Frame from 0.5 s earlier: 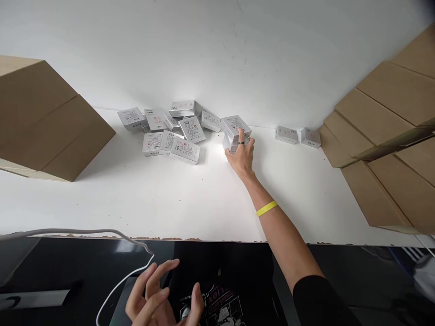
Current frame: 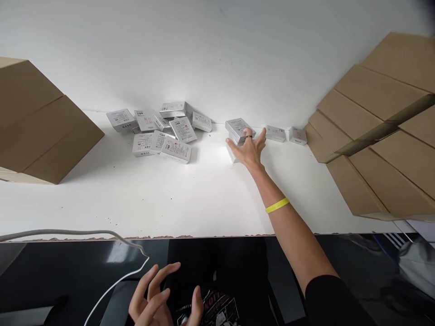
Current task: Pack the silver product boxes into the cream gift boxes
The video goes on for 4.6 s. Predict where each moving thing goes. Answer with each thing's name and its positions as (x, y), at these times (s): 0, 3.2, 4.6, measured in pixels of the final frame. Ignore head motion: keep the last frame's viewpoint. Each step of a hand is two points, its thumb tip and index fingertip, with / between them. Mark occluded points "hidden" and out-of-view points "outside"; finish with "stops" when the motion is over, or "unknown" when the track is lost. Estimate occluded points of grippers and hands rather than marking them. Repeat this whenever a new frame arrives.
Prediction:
cream gift box: hidden (253, 185) (261, 197)
silver product box: (238, 129) (245, 137) (244, 136)
silver product box: (234, 143) (244, 149) (244, 149)
silver product box: (232, 152) (245, 155) (245, 155)
left hand: (188, 276)/(175, 298) (227, 231)/(218, 214) (243, 158)/(229, 133)
right hand: (229, 143)/(243, 131) (335, 212)/(327, 209) (286, 218)/(292, 226)

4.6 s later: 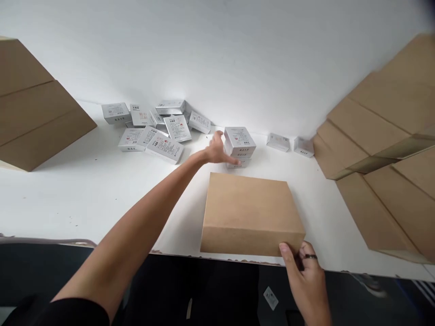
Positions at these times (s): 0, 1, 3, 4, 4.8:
cream gift box: (251, 214) (251, 226) (249, 198) (243, 209) (242, 214)
silver product box: (239, 140) hidden (234, 216) (231, 226) (254, 216)
right hand: (281, 244)/(287, 255) (286, 247)/(286, 245) (276, 229)/(269, 225) (282, 234)/(272, 230) (286, 237)/(274, 231)

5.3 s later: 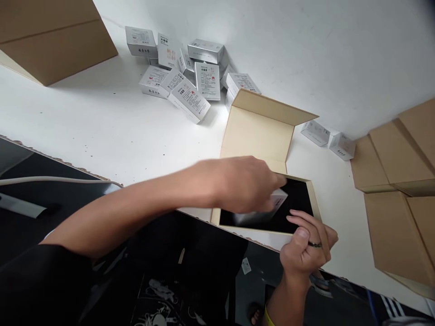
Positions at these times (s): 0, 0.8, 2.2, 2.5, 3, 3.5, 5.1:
cream gift box: (265, 192) (268, 192) (261, 187) (264, 188) (265, 187) (271, 187) (274, 195)
silver product box: (265, 206) (240, 201) (240, 201) (240, 201) (240, 201) hidden hidden
silver product box: (243, 85) (243, 85) hidden (242, 75) (260, 202) (256, 217) (252, 195)
silver product box: (231, 98) (231, 98) (231, 98) (231, 98) (231, 98) (231, 98) (269, 142)
left hand: (262, 202)/(255, 198) (237, 171)/(229, 134) (256, 107)/(256, 93) (242, 94)/(247, 72) (275, 201)/(295, 194) (241, 241)/(265, 201) (304, 135)/(280, 96)
right hand: (305, 229)/(287, 220) (307, 231)/(287, 222) (301, 228)/(283, 220) (301, 228)/(284, 221) (302, 230)/(286, 221) (303, 229)/(285, 223) (303, 236)/(288, 230)

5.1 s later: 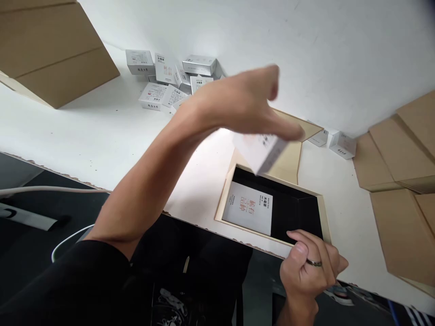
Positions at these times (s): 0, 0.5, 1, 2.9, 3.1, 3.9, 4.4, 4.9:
silver product box: (260, 149) (261, 207) (304, 227) (297, 229) (297, 229) (297, 229) hidden hidden
silver product box: (229, 116) (229, 116) (229, 116) hidden (369, 196) (304, 217) (295, 220) (288, 224)
left hand: (292, 142)/(268, 104) (249, 208)/(262, 177) (301, 252)/(305, 217) (209, 251)/(212, 251) (219, 239)/(225, 238) (261, 237)/(271, 199) (251, 228)/(268, 202) (244, 232)/(264, 212)
right hand: (303, 241)/(288, 235) (303, 243)/(289, 234) (334, 270)/(349, 256) unknown

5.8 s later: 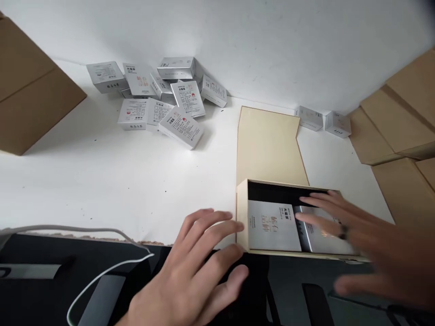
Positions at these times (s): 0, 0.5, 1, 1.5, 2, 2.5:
cream gift box: (292, 206) (286, 208) (295, 214) (305, 220) (302, 216) (303, 213)
left hand: (244, 266)/(250, 260) (231, 273)/(233, 259) outside/(235, 283) (254, 277)/(259, 188) (259, 284)/(259, 191) (250, 276)/(255, 189)
right hand: (328, 281)/(300, 225) (265, 103)/(272, 101) unknown

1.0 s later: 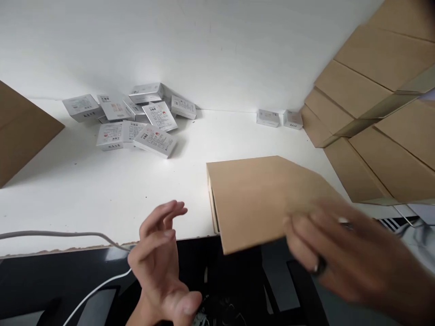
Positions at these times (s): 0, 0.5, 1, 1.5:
left hand: (199, 287)/(177, 232) (226, 255)/(219, 180) (229, 259)/(220, 182) (224, 255)/(218, 182)

